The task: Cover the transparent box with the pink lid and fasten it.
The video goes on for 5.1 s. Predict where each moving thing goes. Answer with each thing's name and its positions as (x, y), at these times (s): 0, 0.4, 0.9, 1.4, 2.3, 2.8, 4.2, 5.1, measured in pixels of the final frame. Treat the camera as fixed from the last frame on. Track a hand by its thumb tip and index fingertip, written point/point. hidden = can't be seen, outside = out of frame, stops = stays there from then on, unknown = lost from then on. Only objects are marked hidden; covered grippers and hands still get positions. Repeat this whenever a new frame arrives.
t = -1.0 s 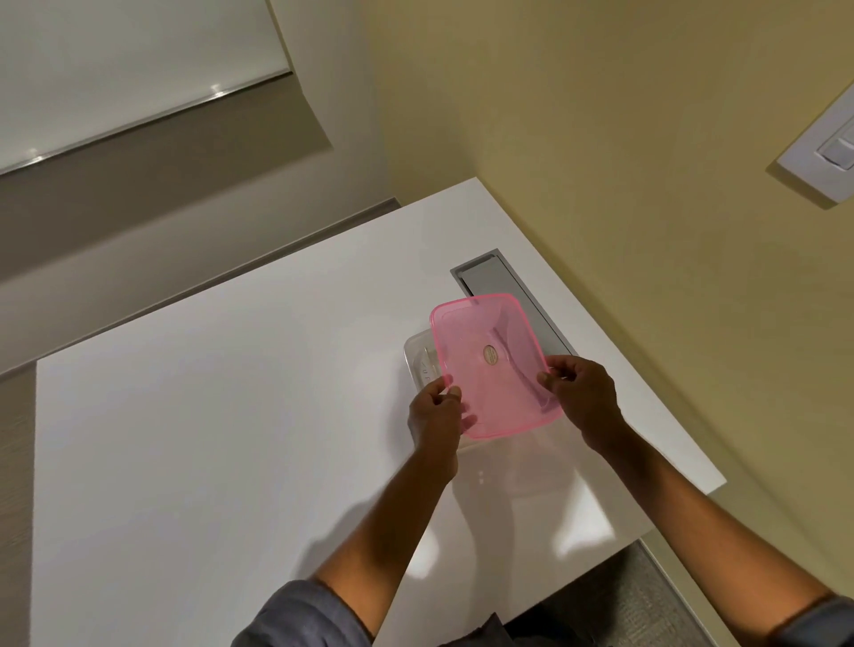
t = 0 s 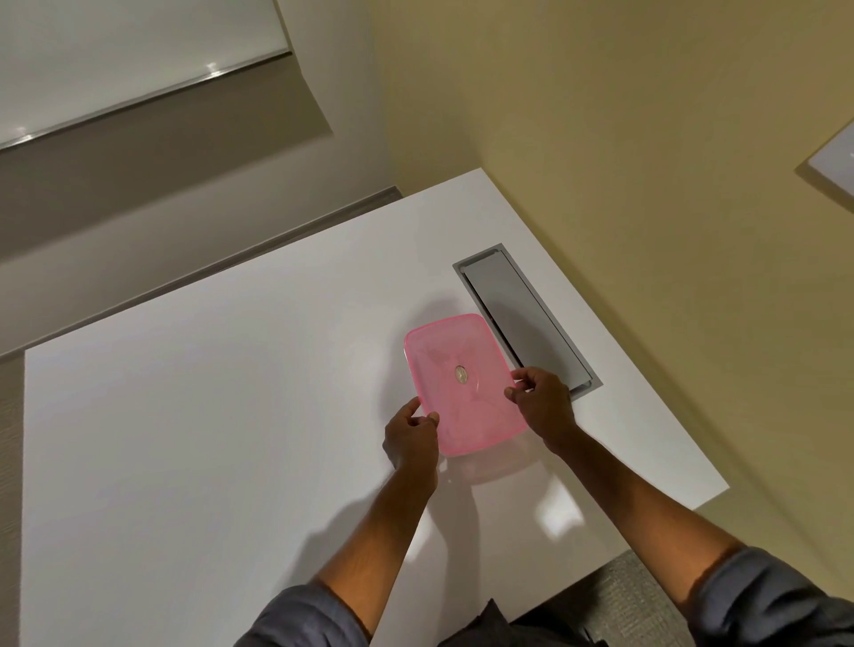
left hand: (431, 417)/(412, 399) (435, 418)/(412, 411) (444, 436)/(433, 434) (441, 436)/(431, 434) (413, 344)/(409, 338) (410, 346)/(409, 341) (416, 360)/(409, 375) (445, 434)/(437, 443)
right hand: (508, 393)/(515, 379) (508, 396)/(517, 381) (511, 413)/(523, 407) (513, 413)/(525, 417) (477, 321)/(481, 317) (476, 321)/(480, 324) (474, 325)/(490, 330) (511, 405)/(527, 400)

